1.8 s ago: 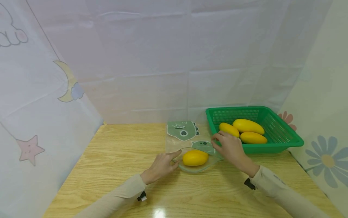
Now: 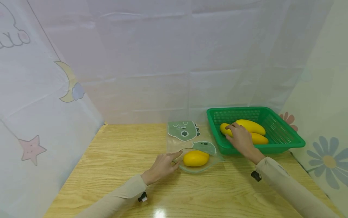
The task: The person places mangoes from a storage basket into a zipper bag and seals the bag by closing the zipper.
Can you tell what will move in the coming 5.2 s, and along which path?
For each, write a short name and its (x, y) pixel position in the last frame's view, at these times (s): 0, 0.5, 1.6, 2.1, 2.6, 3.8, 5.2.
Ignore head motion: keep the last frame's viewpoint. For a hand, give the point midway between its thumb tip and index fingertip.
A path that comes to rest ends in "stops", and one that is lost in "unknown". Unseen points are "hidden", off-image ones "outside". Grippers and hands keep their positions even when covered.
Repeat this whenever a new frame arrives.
right hand: (230, 133) (231, 132) (234, 132) (235, 132) stops

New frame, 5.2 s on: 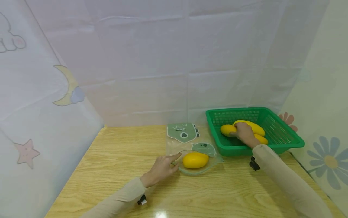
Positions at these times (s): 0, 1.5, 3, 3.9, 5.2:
yellow mango: (231, 131) (232, 129) (222, 133) (211, 149) (202, 163)
right hand: (237, 133) (240, 129) (233, 133) (223, 147) (211, 161)

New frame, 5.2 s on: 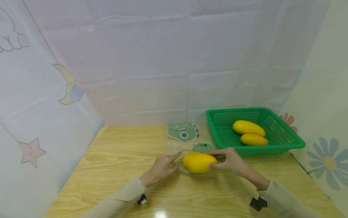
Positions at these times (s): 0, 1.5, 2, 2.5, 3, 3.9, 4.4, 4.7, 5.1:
yellow mango: (202, 163) (197, 163) stops
yellow mango: (192, 158) (194, 154) (195, 152) stops
right hand: (211, 161) (205, 163) (204, 163) (202, 163) (202, 164) (205, 165) (205, 164) (207, 162) (211, 156)

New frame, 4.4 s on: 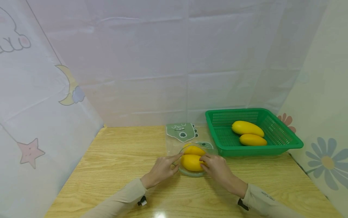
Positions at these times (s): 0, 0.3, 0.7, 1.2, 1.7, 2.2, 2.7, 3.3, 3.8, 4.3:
right hand: (204, 165) (206, 162) (210, 156) (220, 147) (230, 141) (235, 138) (238, 137) (243, 137) (247, 136) (252, 136)

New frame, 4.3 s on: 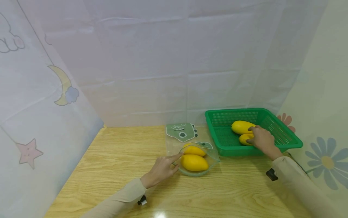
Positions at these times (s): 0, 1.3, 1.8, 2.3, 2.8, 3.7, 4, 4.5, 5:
right hand: (252, 136) (259, 139) unknown

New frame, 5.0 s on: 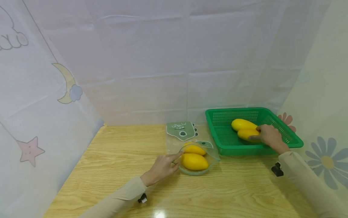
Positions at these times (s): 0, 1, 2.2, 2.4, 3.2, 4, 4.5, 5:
orange-yellow mango: (250, 135) (248, 131) (239, 130) (237, 129) (229, 132) (223, 137) (218, 142) (213, 147)
right hand: (257, 135) (255, 132) (247, 130) (246, 129) (237, 133) (231, 138) (225, 143) (220, 147)

